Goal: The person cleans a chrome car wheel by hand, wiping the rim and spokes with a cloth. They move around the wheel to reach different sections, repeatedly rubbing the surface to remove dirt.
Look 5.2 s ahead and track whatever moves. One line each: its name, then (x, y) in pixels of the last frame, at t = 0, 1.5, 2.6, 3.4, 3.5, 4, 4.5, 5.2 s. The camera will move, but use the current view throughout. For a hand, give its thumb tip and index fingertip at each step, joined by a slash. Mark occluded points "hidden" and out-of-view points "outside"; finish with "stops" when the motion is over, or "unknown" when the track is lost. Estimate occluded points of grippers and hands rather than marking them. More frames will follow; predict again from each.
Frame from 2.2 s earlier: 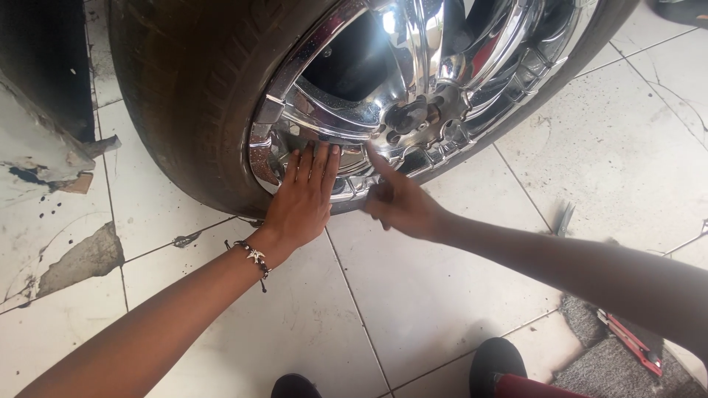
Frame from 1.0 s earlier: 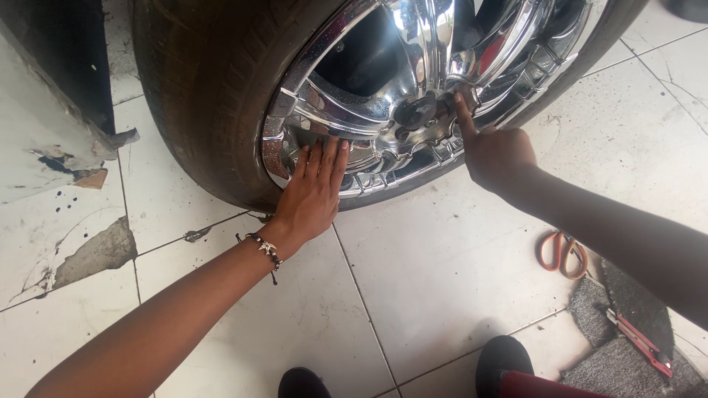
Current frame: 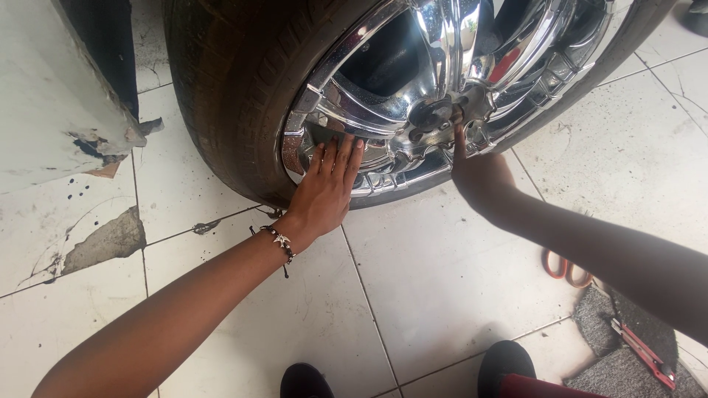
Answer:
small metal lug nut: hidden hidden hidden (416, 133) (446, 121) (445, 129) hidden hidden
right hand: (475, 174)/(463, 128) (427, 175)/(435, 126) (400, 177)/(398, 132) (422, 141)/(416, 113) (437, 134)/(436, 105) (440, 110)/(435, 99) (435, 117)/(431, 104) (456, 135)/(451, 89)

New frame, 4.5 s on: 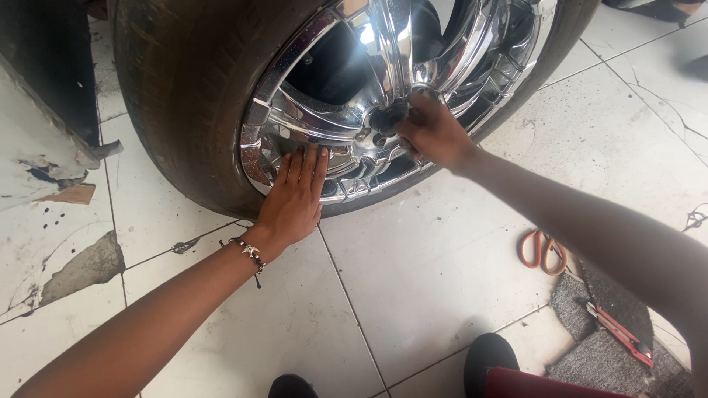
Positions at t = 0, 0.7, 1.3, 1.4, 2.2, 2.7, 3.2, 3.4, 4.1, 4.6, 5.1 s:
small metal lug nut: hidden hidden hidden hidden hidden hidden hidden hidden hidden (402, 221) (394, 238)
left hand: (320, 202)/(322, 149) (318, 200)/(319, 147) (319, 200)/(320, 147) (320, 200)/(321, 148) (320, 201)/(323, 148) (321, 200)/(325, 149) (319, 195)/(329, 145) (318, 191)/(329, 142) (342, 214)/(347, 163) (316, 188)/(316, 170) (312, 165)/(307, 150)
right hand: (402, 124)/(397, 112) (425, 140)/(416, 96) (401, 135)/(394, 107) (399, 136)/(392, 106) (406, 148)/(410, 101) (396, 155)/(406, 160) (397, 179)/(383, 129) (386, 178)/(380, 130) (380, 177)/(383, 171) (385, 221)/(399, 227) (390, 245)/(401, 245)

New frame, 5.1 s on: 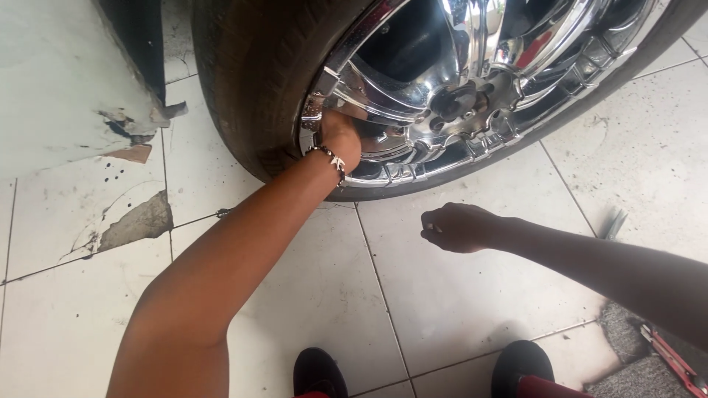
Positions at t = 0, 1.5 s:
left hand: (350, 143)/(346, 128) (339, 134)/(342, 112)
right hand: (424, 233)/(435, 234) (438, 245)/(445, 240)

